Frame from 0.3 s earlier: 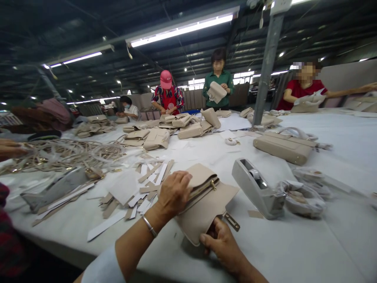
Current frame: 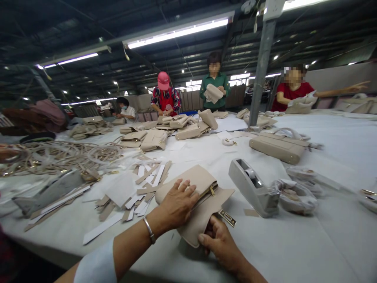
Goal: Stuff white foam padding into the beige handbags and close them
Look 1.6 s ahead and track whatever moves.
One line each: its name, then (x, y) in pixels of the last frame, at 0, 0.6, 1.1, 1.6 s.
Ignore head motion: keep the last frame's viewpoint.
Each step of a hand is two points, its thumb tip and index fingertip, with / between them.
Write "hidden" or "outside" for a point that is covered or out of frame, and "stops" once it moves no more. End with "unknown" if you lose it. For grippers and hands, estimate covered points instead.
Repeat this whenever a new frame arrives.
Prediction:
beige handbag with gold clasp: (197, 201) (190, 195) (193, 214) (203, 209)
left hand: (189, 205)/(197, 196) (174, 180)/(173, 182) (180, 196)/(187, 194) (189, 200)/(189, 203)
right hand: (197, 237)/(196, 224) (223, 186)/(224, 184) (224, 191)/(225, 189) (231, 212)/(232, 199)

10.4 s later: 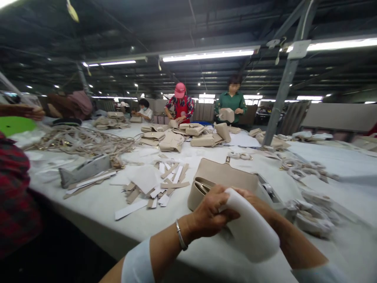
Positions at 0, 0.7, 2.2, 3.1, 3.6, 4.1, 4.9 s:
beige handbag with gold clasp: (221, 182) (224, 194) (222, 200) (222, 202) (215, 202) (225, 197) (225, 200)
white foam padding: (250, 225) (230, 190) (221, 187) (222, 195) (215, 202) (220, 200) (220, 199)
left hand: (237, 216)/(239, 208) (220, 188)/(217, 183) (200, 197)/(211, 192) (202, 200)/(211, 197) (203, 191)/(203, 191) (209, 188)/(207, 190) (219, 189)/(220, 192)
right hand: (230, 201)/(223, 198) (232, 200)/(234, 186) (228, 184)/(228, 176) (230, 195)/(224, 190) (223, 203)/(217, 204) (230, 204)/(221, 204) (223, 205)/(218, 205)

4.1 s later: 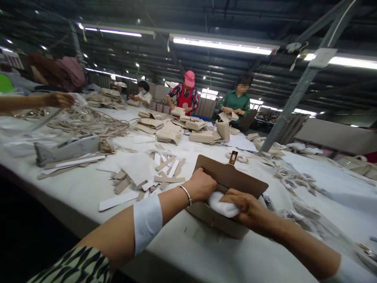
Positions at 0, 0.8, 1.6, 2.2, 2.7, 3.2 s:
white foam padding: (223, 205) (223, 205) (218, 197) (213, 200) (221, 196) (221, 195)
left hand: (209, 189)/(207, 191) (221, 193)/(221, 195) (209, 196)/(209, 192) (203, 198)/(200, 201) (202, 198)/(204, 195) (205, 195)/(202, 198)
right hand: (233, 211)/(223, 210) (226, 211)/(219, 210) (226, 206)/(223, 199) (224, 207)/(223, 205) (232, 202)/(225, 192) (239, 207)/(240, 209)

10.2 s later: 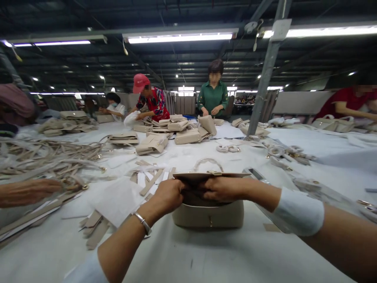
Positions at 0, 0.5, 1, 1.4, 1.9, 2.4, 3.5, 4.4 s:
beige handbag with gold clasp: (209, 206) (212, 201) (213, 199) (212, 197) (210, 200) (215, 205) (219, 212) (220, 236)
left hand: (181, 195)/(190, 191) (215, 192)/(215, 195) (228, 197)/(221, 202) (222, 196)/(221, 199) (221, 205)/(218, 205) (221, 204)/(225, 205) (209, 202)/(206, 191) (192, 219)/(192, 211)
right hand: (209, 196)/(203, 197) (237, 192)/(231, 191) (240, 192)/(237, 196) (240, 193)/(238, 197) (240, 196)/(236, 200) (246, 202)/(244, 204) (251, 204)/(253, 209) (218, 214)/(211, 218)

